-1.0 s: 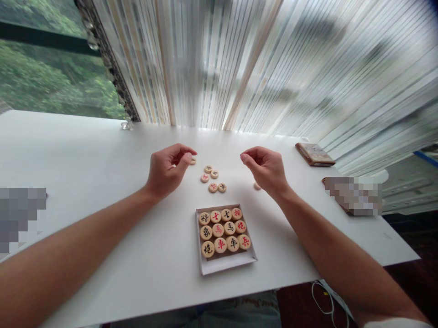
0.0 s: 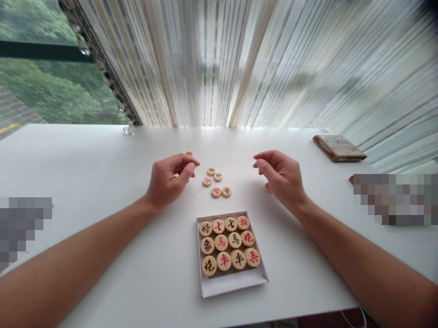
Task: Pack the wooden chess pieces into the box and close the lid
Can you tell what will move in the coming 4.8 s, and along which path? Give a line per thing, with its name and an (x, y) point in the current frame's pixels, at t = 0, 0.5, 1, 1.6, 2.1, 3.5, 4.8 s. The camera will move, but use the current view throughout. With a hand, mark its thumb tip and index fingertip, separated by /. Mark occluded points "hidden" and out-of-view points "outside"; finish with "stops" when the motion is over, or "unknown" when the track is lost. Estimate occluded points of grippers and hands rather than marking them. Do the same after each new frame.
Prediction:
round wooden chess piece with black 卒: (211, 171) (211, 171) (211, 171) (201, 170) hidden (230, 193) (234, 193)
left hand: (194, 165)/(199, 168) (201, 171)/(206, 167) (204, 176)/(216, 170) (203, 173)/(207, 167) (219, 178)/(222, 170) (234, 196)/(233, 188) (236, 202)/(238, 187)
right hand: (256, 160)/(253, 161) (236, 184)/(227, 183) (236, 186)/(225, 182) (235, 186)/(227, 182) (234, 185)/(228, 183) (226, 200)/(230, 193) (226, 207)/(229, 198)

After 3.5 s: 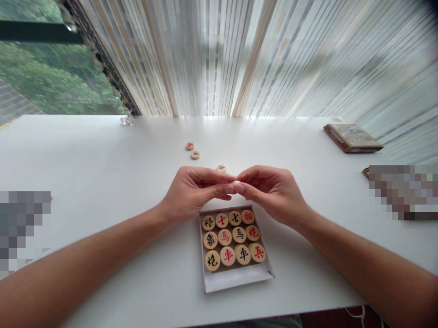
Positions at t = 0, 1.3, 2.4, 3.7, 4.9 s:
left hand: (239, 189)/(238, 181) (241, 196)/(243, 180) (238, 201)/(245, 184) (237, 191)/(236, 176) (240, 202)/(246, 190)
right hand: (230, 193)/(234, 186) (230, 201)/(233, 191) (229, 199)/(233, 192) (234, 192)/(235, 178) (228, 199)/(237, 202)

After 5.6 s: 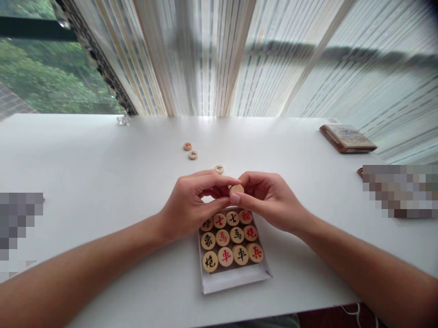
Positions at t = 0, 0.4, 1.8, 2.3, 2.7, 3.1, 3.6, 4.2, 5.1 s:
round wooden chess piece with black 卒: (236, 191) (235, 191) (232, 189) (228, 255) (219, 290) (211, 285) (210, 283) (210, 278) (209, 277)
left hand: (238, 202)/(242, 187) (238, 202)/(244, 187) (214, 181)/(225, 181) (207, 179)/(220, 177) (207, 181)/(221, 180) stops
right hand: (225, 206)/(236, 200) (228, 193)/(235, 201) (230, 198)/(229, 190) (229, 265)/(229, 256) (225, 299)/(215, 296) (219, 291)/(206, 293) (224, 290)/(209, 291) (223, 288)/(205, 288) (226, 283)/(211, 284)

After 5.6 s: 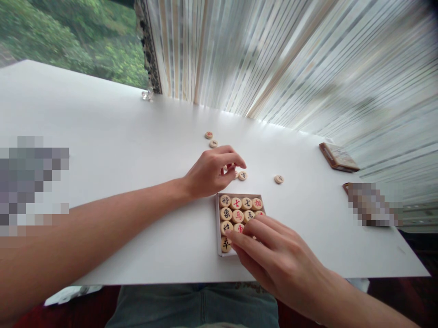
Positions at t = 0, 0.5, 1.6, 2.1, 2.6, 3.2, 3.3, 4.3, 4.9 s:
round wooden chess piece with black 卒: (242, 176) (242, 176) (242, 174) (252, 166) (249, 168) (251, 169) (251, 169) (251, 164) (252, 170)
left hand: (232, 168)/(245, 170) (219, 146)/(229, 143) (205, 128)/(208, 126) (234, 154)/(236, 156) (250, 171)/(246, 169) (253, 171)/(245, 172) (254, 171)/(246, 172) (256, 171)/(250, 163) (256, 179)/(249, 171)
right hand: (238, 242)/(227, 240) (259, 172)/(253, 174) (238, 178)/(238, 172) (250, 169)/(242, 163) (252, 170)/(253, 163) (252, 172)/(250, 167) (251, 175)/(250, 168) (252, 170)/(249, 161) (249, 176)/(250, 171)

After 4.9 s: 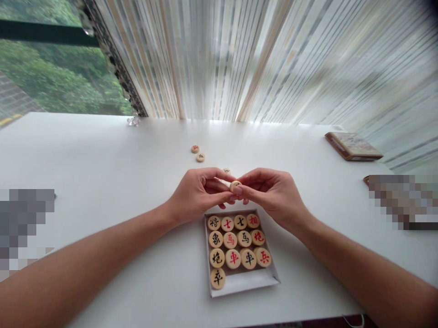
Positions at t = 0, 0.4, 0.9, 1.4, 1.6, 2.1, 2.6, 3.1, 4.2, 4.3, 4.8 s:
left hand: (243, 196)/(237, 185) (246, 201)/(243, 192) (240, 194)/(238, 178) (244, 204)/(241, 190) (245, 198)/(239, 187) (240, 188)/(235, 185) (242, 189)/(240, 182) (239, 188)/(237, 171) (241, 193)/(238, 179) (241, 192)/(237, 180) (239, 185)/(235, 174)
right hand: (231, 195)/(237, 186) (232, 193)/(241, 192) (233, 195)/(236, 184) (231, 198)/(240, 190) (233, 193)/(238, 188) (232, 199)/(236, 184) (236, 186)/(238, 182) (234, 191)/(236, 177) (234, 191)/(238, 180) (234, 193)/(239, 181) (232, 194)/(234, 177)

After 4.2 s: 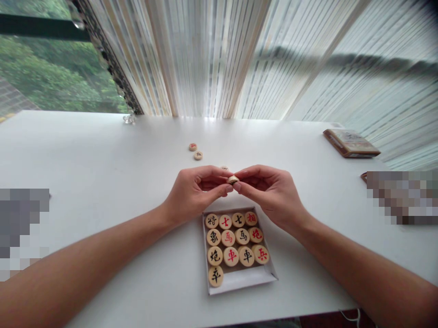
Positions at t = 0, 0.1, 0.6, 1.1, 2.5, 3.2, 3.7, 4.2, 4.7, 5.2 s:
round wooden chess piece with black 卒: (233, 180) (233, 180) (233, 179) (233, 180) (235, 187) (233, 184) (232, 180) (233, 186) (233, 191) (234, 199)
left hand: (238, 191)/(235, 177) (238, 190)/(235, 178) (236, 183)/(232, 172) (238, 190)/(238, 179) (238, 197)/(242, 183) (238, 195)/(238, 180) (239, 194)/(237, 175) (232, 189)/(232, 188) (224, 188)/(234, 191) (212, 177)/(223, 173)
right hand: (230, 189)/(235, 178) (230, 191)/(236, 178) (228, 192)/(231, 175) (234, 178)/(234, 190) (226, 194)/(232, 193) (230, 189)/(229, 190) (230, 186)/(231, 187) (225, 197)/(227, 181) (231, 198)/(231, 189) (233, 207)/(235, 199)

